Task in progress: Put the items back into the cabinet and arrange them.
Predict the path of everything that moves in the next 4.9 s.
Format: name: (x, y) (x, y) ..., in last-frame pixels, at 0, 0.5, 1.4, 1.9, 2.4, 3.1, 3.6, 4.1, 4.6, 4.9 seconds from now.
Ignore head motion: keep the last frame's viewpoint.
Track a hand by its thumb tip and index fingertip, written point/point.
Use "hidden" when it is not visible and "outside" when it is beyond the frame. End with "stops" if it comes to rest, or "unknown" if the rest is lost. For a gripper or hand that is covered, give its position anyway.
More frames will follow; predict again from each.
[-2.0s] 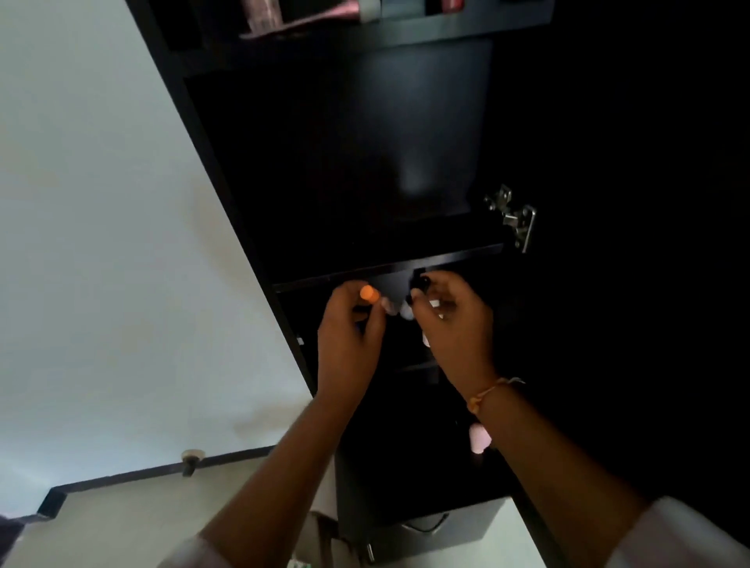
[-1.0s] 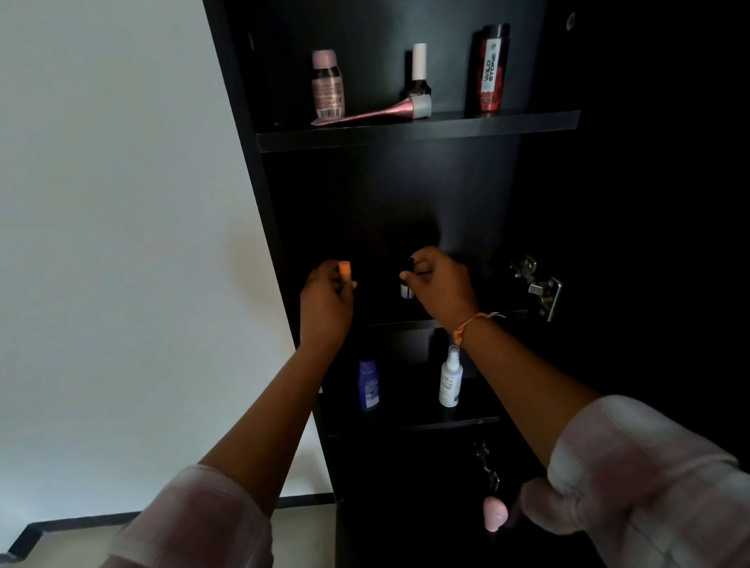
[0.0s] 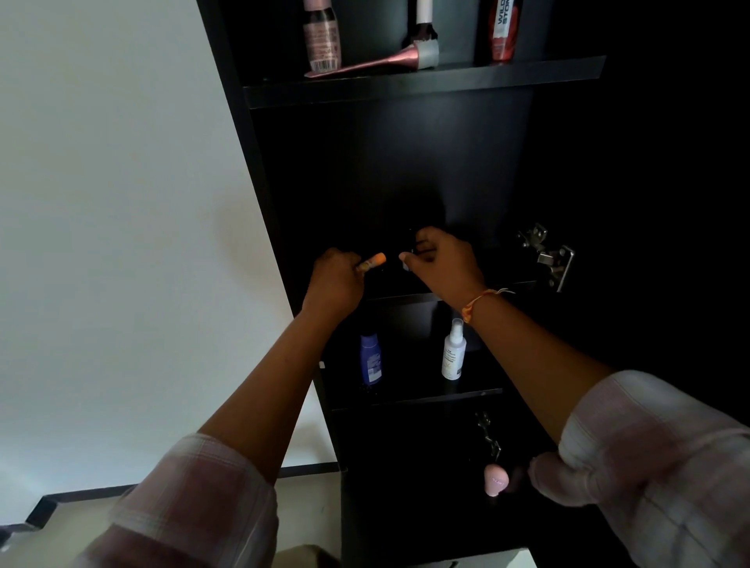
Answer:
orange-capped lip balm stick: (369, 263) (348, 249) (346, 249) (344, 251) stops
peach-pink cosmetic tube: (496, 479) (496, 479) (496, 479) (496, 479) (496, 479) (495, 477) (495, 475) (484, 473) (473, 470) (479, 433)
left hand: (357, 270)/(361, 265) (354, 263)/(345, 258) (360, 265)/(347, 256) (366, 266)/(345, 252) (367, 269)/(341, 255) (430, 453)/(432, 449) (469, 518)/(462, 493) (462, 511)/(454, 489) (460, 505)/(447, 458) (459, 452)/(455, 428)
right hand: (404, 255)/(412, 238) (401, 255)/(414, 241) (398, 258)/(412, 239) (398, 259)/(416, 238) (404, 264)/(426, 240) (439, 432)/(445, 433) (493, 501)/(495, 467) (491, 473)/(487, 465) (482, 468)/(482, 462) (492, 421)/(492, 418)

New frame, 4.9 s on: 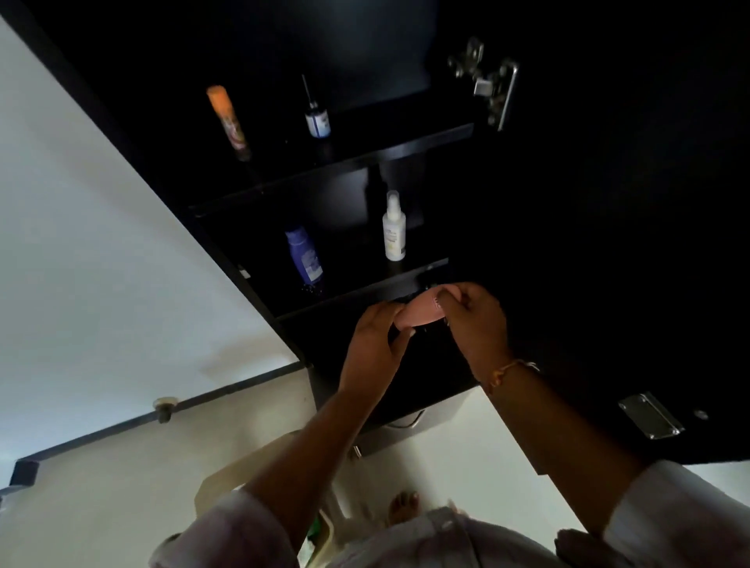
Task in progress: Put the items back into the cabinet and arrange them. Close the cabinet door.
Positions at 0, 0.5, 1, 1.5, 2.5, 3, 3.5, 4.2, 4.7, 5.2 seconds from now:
peach-pink cosmetic tube: (428, 306) (427, 183) (394, 119) (397, 114) (387, 105) (401, 117) (401, 117) (401, 117) (401, 117) hidden
black mirrored cabinet door: (621, 211) (621, 211) (621, 211) (621, 211) (621, 211) (621, 211) (621, 211) (609, 221) (424, 237) (368, 224)
left hand: (411, 328)/(404, 306) (396, 217)/(388, 182) (380, 142)/(368, 112) (364, 150)/(350, 118) (364, 184)/(343, 147) (394, 259)/(337, 190) (480, 462)/(437, 403) (549, 523)/(511, 464) (469, 517)/(462, 489) (301, 428)/(297, 407)
right hand: (440, 292)/(440, 289) (440, 169)/(462, 144) (409, 150)/(400, 102) (421, 131)/(403, 108) (394, 125)/(395, 98) (390, 232)/(418, 169) (511, 471)/(546, 403) (663, 484)/(650, 460) (488, 520)/(473, 482) (334, 448)/(315, 390)

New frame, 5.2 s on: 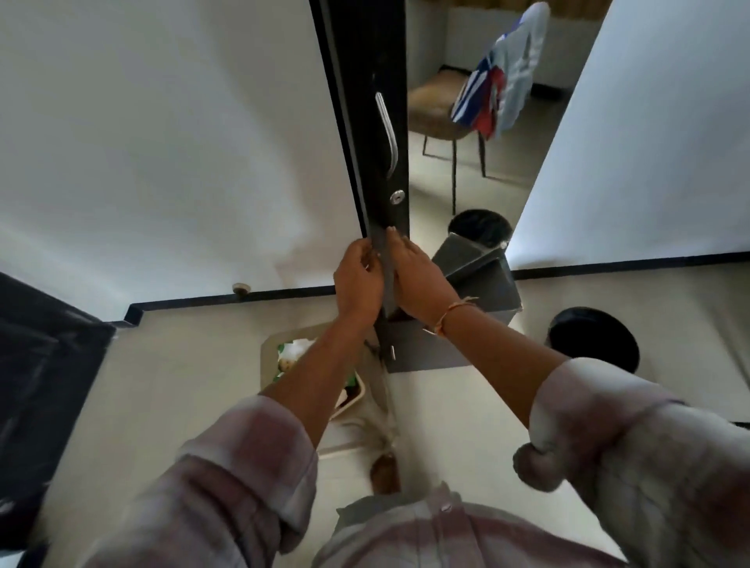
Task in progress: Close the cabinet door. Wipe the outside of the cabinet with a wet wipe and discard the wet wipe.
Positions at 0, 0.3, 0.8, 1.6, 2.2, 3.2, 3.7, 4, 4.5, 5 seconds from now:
black mirrored cabinet door: (457, 129) (461, 131) (475, 122) (429, 201) stops
small pale wet wipe: hidden hidden hidden hidden hidden (295, 351) (416, 311) (519, 296) (507, 284) (499, 256)
left hand: (374, 253)/(372, 241) (373, 251)/(370, 218) (365, 236)/(362, 197) (339, 283)/(337, 274) (309, 384)/(295, 373) (300, 357)/(298, 357) (406, 322)/(404, 321) (472, 304)/(478, 278) stops
right hand: (394, 277)/(391, 227) (379, 254)/(375, 205) (371, 227)/(364, 177) (343, 282)/(347, 261) (319, 379)/(324, 366) (324, 366)/(329, 359) (408, 312)/(410, 311) (525, 298)/(522, 297) (516, 290)/(512, 285) (507, 256)/(505, 257)

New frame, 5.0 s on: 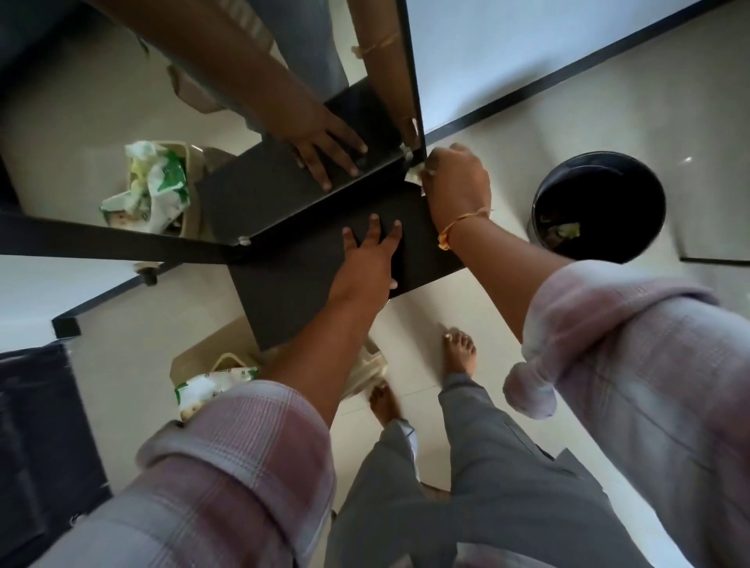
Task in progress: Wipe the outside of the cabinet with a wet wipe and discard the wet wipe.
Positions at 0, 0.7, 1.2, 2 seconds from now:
small pale wet wipe: (416, 176) (416, 178) (455, 265) (669, 230)
left hand: (393, 279)/(394, 217) (392, 282)/(391, 219) (391, 283)/(394, 221) (602, 275)/(602, 221)
right hand: (429, 172)/(427, 171) (430, 177)/(423, 173) (473, 275)/(466, 271) (690, 224)/(691, 213)

